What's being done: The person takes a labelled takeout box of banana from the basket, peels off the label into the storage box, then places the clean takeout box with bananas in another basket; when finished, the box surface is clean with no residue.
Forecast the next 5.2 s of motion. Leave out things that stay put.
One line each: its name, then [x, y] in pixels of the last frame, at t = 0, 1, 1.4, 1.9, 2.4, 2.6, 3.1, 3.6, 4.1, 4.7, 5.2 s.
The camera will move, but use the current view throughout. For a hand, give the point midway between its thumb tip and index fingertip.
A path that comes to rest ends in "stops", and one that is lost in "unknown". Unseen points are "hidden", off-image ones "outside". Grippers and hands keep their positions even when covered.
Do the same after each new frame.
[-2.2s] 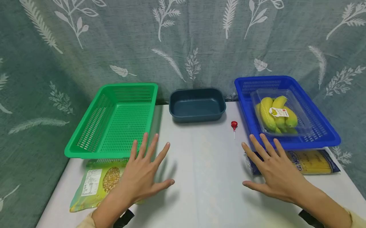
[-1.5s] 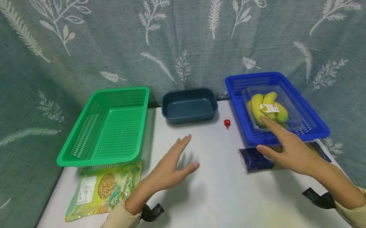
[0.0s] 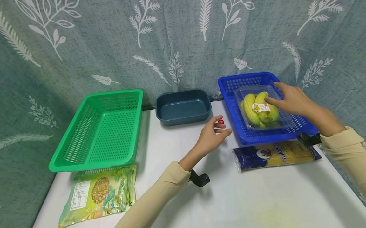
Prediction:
clear plastic takeout box of bananas: [261, 108] [261, 108] [259, 109] [254, 108] [253, 108] [253, 107] [255, 101] [258, 92] [256, 88] [239, 88] [224, 88]
white sticker label with banana picture: [261, 108] [261, 108] [258, 107] [253, 108] [252, 108] [252, 107] [253, 102] [255, 91] [253, 86] [236, 85] [220, 85]
left hand: [222, 123] [228, 118] [230, 117] [230, 118] [230, 117] [230, 118] [230, 117] [230, 118] [231, 118] [219, 109] [199, 99]
right hand: [264, 90] [263, 87] [262, 95] [258, 93] [260, 92] [261, 92] [263, 87] [269, 75] [273, 69] [255, 72] [242, 80]

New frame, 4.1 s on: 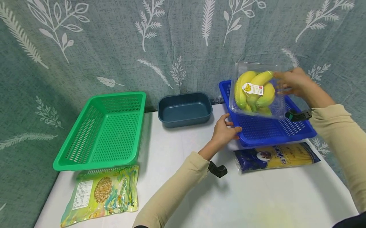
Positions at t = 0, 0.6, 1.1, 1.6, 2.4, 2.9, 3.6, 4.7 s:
clear plastic takeout box of bananas: [256, 91] [239, 90] [226, 90] [218, 96] [207, 108] [196, 119] [190, 136] [188, 154]
white sticker label with banana picture: [253, 89] [237, 88] [222, 88] [211, 93] [198, 101] [187, 110] [180, 126] [179, 144]
left hand: [231, 120] [220, 111] [201, 101] [189, 104] [170, 107] [163, 118] [158, 133] [160, 149]
right hand: [272, 73] [255, 76] [242, 83] [241, 87] [231, 96] [221, 111] [214, 129] [207, 151]

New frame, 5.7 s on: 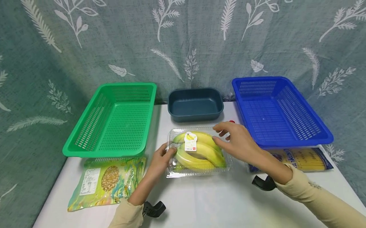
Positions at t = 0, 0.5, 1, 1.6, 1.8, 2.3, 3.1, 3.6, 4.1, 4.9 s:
white sticker label with banana picture: [190, 141] [191, 142] [189, 144] [189, 144] [190, 144] [189, 146] [192, 144] [199, 143] [212, 139] [213, 111]
left hand: [171, 144] [171, 145] [170, 144] [170, 144] [170, 144] [170, 145] [170, 144] [165, 141] [168, 127] [172, 96]
right hand: [208, 134] [186, 135] [181, 134] [182, 135] [182, 135] [186, 137] [190, 141] [200, 140] [211, 137] [211, 107]

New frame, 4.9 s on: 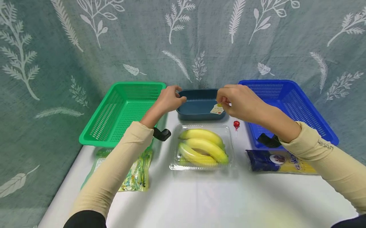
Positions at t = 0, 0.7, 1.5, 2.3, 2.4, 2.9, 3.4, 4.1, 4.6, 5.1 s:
white sticker label with banana picture: [218, 109] [211, 101] [209, 105] stops
left hand: [180, 95] [177, 97] [174, 99] [175, 102] [175, 102] [175, 102] [178, 97] [177, 99] [175, 111] [175, 125]
right hand: [216, 105] [206, 97] [204, 103] [201, 97] [201, 95] [204, 95] [211, 95] [222, 102] [225, 113] [224, 123]

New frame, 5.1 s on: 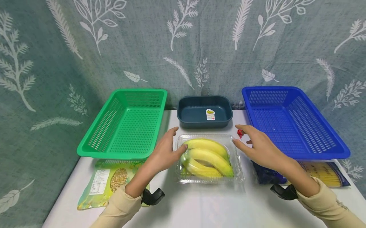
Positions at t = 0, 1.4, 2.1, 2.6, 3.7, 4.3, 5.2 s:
clear plastic takeout box of bananas: [206, 158] [206, 157] [208, 155] [207, 150] [173, 127] [148, 112] [127, 105]
left hand: [177, 135] [176, 142] [177, 141] [173, 138] [135, 127] [110, 119] [96, 119]
right hand: [229, 133] [227, 155] [232, 151] [234, 144] [200, 112] [176, 91] [151, 80]

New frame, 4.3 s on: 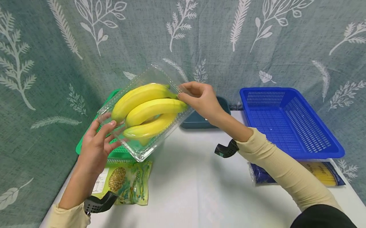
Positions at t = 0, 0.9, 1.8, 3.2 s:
clear plastic takeout box of bananas: [147, 111] [127, 105] [125, 110] [132, 119]
left hand: [110, 118] [95, 118] [95, 123] [107, 126]
right hand: [175, 91] [150, 80] [143, 88] [140, 104]

